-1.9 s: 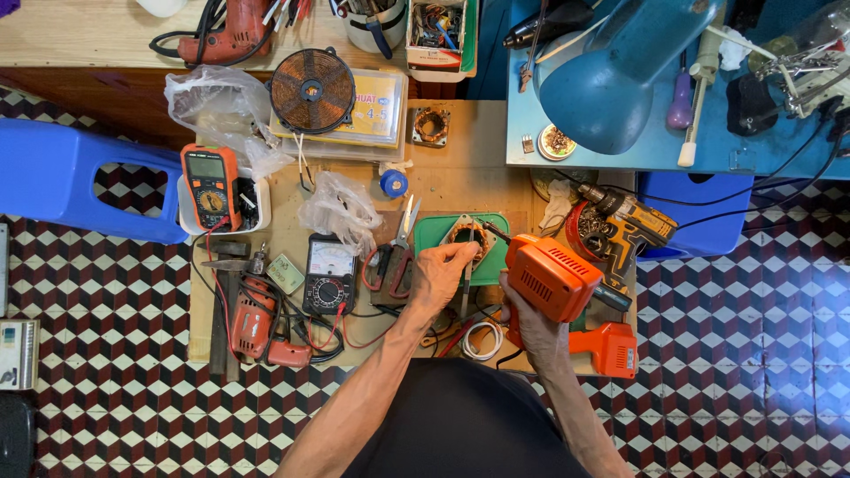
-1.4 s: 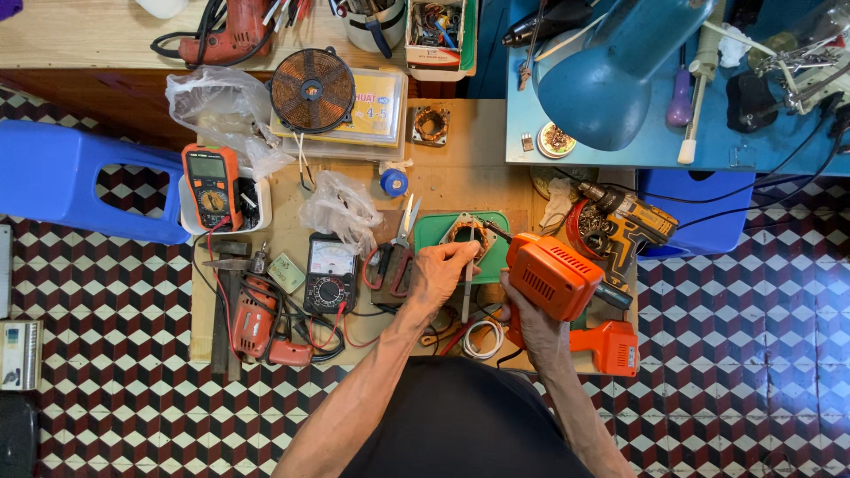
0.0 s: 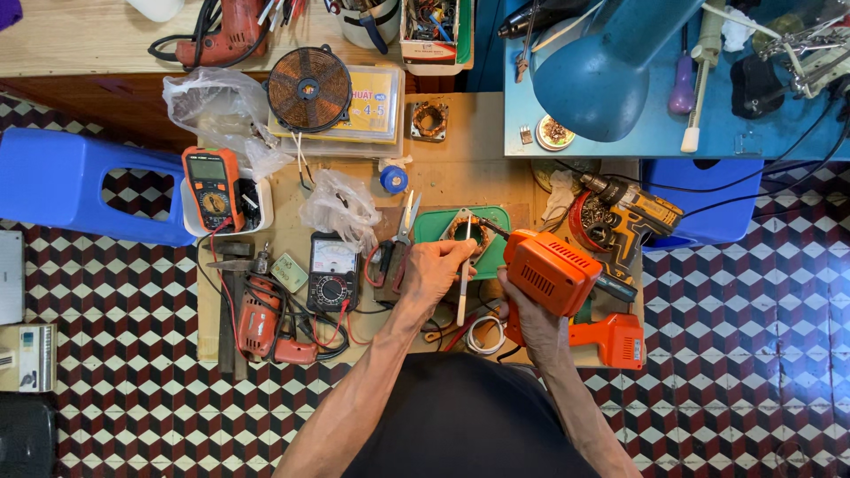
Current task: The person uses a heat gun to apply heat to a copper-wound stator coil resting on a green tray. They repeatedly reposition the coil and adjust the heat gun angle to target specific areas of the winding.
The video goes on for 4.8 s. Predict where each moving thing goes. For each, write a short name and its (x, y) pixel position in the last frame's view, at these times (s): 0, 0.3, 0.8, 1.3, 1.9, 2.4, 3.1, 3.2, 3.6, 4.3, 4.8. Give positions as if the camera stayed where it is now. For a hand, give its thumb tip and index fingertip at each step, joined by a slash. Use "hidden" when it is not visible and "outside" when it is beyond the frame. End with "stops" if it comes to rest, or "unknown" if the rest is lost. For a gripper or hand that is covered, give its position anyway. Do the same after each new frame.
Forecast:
metal tweezers: (465, 271) (453, 270) (449, 268) (440, 257) (441, 259) (445, 262) (446, 262) (444, 263) (439, 263) (430, 262) (430, 262)
left hand: (472, 242)/(476, 252) (465, 240)/(463, 246) (462, 241)/(458, 246) (458, 239)/(454, 240) (460, 236)/(456, 241) (460, 233)/(461, 243) (460, 235)/(459, 242) stops

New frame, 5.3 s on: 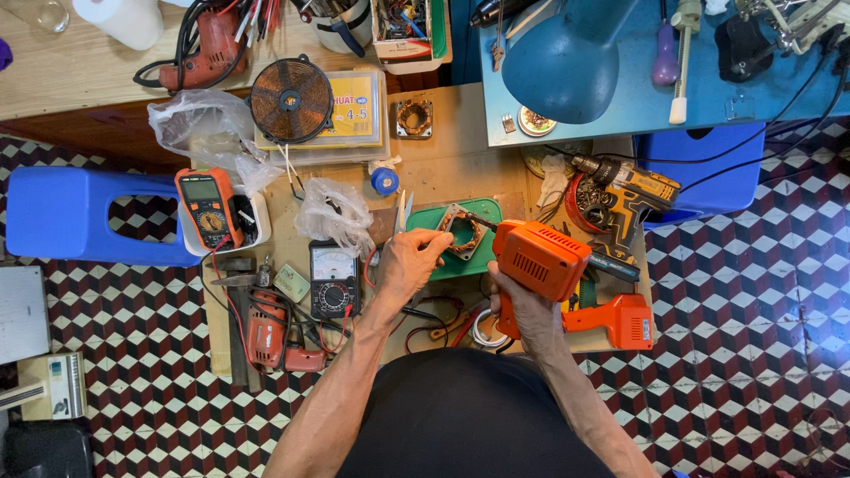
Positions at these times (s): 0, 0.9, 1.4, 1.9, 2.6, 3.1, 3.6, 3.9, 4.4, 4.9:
orange soldering gun: (541, 259) (541, 259) (542, 258) (541, 260) (537, 259) (538, 260) (535, 259) (529, 271) (521, 283) (516, 277)
right hand: (493, 272)/(497, 270) (496, 271)/(499, 269) (497, 271)/(499, 270) (496, 271)/(498, 269) (491, 272)/(495, 270) (493, 273)/(496, 270) (490, 269)/(492, 265) (483, 275)/(486, 274) (472, 279)/(478, 275) (470, 277)/(478, 274)

